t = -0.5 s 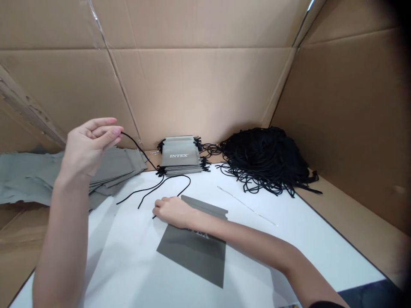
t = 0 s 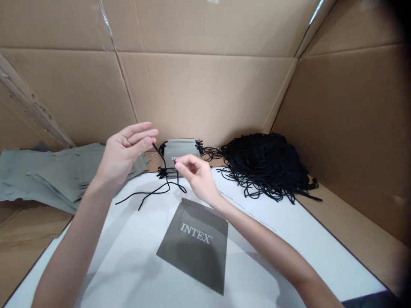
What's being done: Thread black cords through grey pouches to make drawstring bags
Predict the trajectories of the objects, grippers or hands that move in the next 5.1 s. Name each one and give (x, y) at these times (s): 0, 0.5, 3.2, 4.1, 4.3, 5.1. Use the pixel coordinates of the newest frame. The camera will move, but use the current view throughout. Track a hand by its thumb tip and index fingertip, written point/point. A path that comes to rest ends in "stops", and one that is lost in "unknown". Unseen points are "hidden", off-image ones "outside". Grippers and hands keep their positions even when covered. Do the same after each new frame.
black cord: (166, 181) (173, 199) (194, 217) (227, 232) (222, 230) (221, 221)
black cord: (177, 184) (188, 205) (189, 207) (225, 229) (221, 228) (220, 217)
left hand: (156, 139)/(151, 125) (185, 159)/(178, 141) (121, 115)/(126, 116) (149, 203)/(147, 200) (146, 204)/(145, 200) (138, 169)/(139, 170)
right hand: (175, 165)/(174, 168) (183, 162)/(182, 165) (248, 268)/(258, 285) (289, 241)/(314, 260) (285, 242)/(313, 255) (284, 165)/(287, 162)

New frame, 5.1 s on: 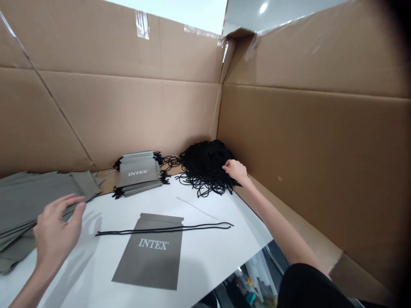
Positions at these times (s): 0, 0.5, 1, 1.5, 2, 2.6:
black cord: hidden (228, 139) (182, 116) (160, 179) (168, 246) (166, 246)
left hand: (81, 201)/(84, 201) (109, 183)/(112, 181) (186, 123)/(191, 131) (112, 194)/(91, 213) (109, 243)/(104, 258) (82, 252)/(83, 251)
right hand: (223, 167)/(226, 164) (229, 128)/(227, 134) (184, 98)/(186, 104) (200, 159)/(200, 162) (219, 235)/(221, 235) (229, 241)/(232, 238)

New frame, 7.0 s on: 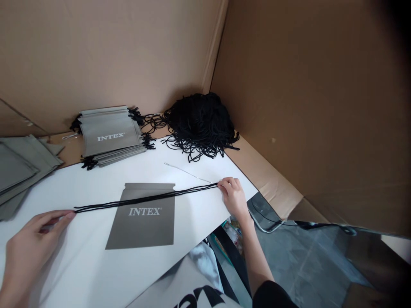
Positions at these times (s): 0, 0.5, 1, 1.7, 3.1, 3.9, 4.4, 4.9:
black cord: (148, 198) (156, 198) (156, 205) (145, 212) (145, 212) (155, 208) (91, 220) outside
black cord: (148, 200) (154, 201) (154, 207) (145, 214) (145, 214) (150, 213) (73, 232) outside
right hand: (221, 185)/(216, 187) (220, 187)/(217, 185) (227, 192)/(222, 194) (214, 184)/(212, 182) (200, 182)/(196, 178) (153, 190)/(154, 190) (174, 170)/(174, 170) (170, 166)/(171, 167)

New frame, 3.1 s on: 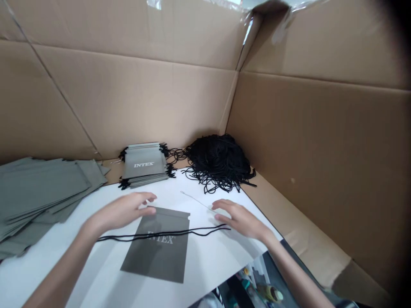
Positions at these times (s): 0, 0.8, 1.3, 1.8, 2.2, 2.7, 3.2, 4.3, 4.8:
black cord: (164, 234) (172, 234) (123, 232) (43, 259) (11, 301) stops
black cord: (164, 235) (166, 237) (110, 237) (12, 266) (91, 250) (95, 249) (101, 251) (111, 257) (127, 256)
thin metal threading needle: (200, 203) (200, 203) (199, 202) (201, 203) (161, 245) (163, 245) (163, 248) (167, 247) (171, 248)
left hand: (156, 205)/(159, 198) (84, 248)/(90, 244) (8, 247)/(7, 241) outside (91, 238)/(90, 241) (134, 231)/(133, 227) (141, 237)/(136, 222) (137, 252)/(146, 244) (138, 238)/(142, 245)
right hand: (216, 212)/(213, 208) (172, 214)/(172, 215) (192, 198)/(192, 198) (190, 193)/(191, 194) (158, 228)/(159, 232) (155, 236)/(156, 237) (154, 242)/(153, 243) (154, 250)/(151, 254) (157, 245)/(152, 248)

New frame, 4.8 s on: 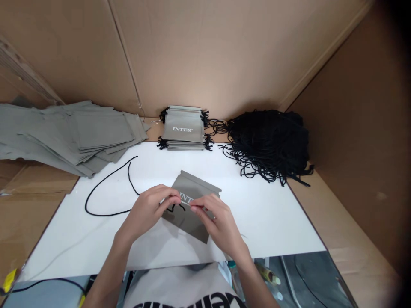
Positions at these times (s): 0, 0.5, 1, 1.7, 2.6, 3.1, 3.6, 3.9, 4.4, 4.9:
black cord: (168, 208) (160, 192) (310, 219) (269, 223) (252, 207) (229, 190) (227, 188) (228, 187) (228, 187) (222, 188)
thin metal threading needle: (209, 216) (215, 211) (336, 200) (242, 196) (245, 192) (247, 191) (247, 191) (246, 190) (247, 190) (240, 190)
left hand: (177, 196)/(179, 202) (204, 193)/(209, 195) (214, 187)/(217, 183) (207, 182)/(206, 186) (201, 175)/(202, 180) (202, 176)/(203, 181) (203, 177)/(204, 182) (203, 177)/(204, 181) (203, 178)/(204, 182) (209, 182)/(208, 184)
right hand: (194, 208)/(189, 208) (202, 199)/(189, 197) (354, 178)/(332, 167) (225, 187)/(224, 187) (216, 184)/(217, 187) (217, 184)/(217, 189) (217, 185)/(217, 189) (218, 185)/(218, 189) (218, 185)/(218, 189) (213, 185)/(212, 187)

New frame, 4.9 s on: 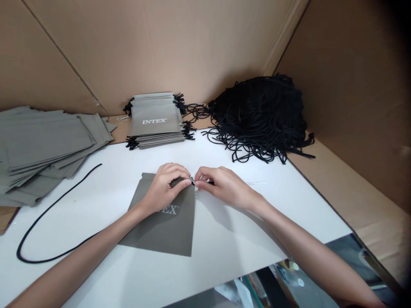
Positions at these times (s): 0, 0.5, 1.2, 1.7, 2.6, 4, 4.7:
grey INTEX pouch: (164, 216) (156, 206) (140, 188) (138, 196) (143, 225) (163, 250) (163, 238)
black cord: (209, 183) (221, 193) (214, 192) (198, 204) (198, 246) (237, 242) (243, 223)
thin metal threading needle: (230, 182) (226, 171) (204, 182) (192, 185) (205, 225) (217, 225) (248, 210)
left hand: (191, 180)/(190, 182) (181, 172)/(182, 173) (175, 170)/(173, 173) (172, 172)/(168, 175) (192, 212)/(186, 210) (214, 227)/(212, 232) (167, 178)/(170, 149)
right hand: (197, 183)/(197, 185) (206, 171)/(206, 178) (195, 181)/(199, 189) (190, 184)/(188, 192) (207, 226)/(204, 235) (225, 231)/(219, 232) (255, 216)/(251, 222)

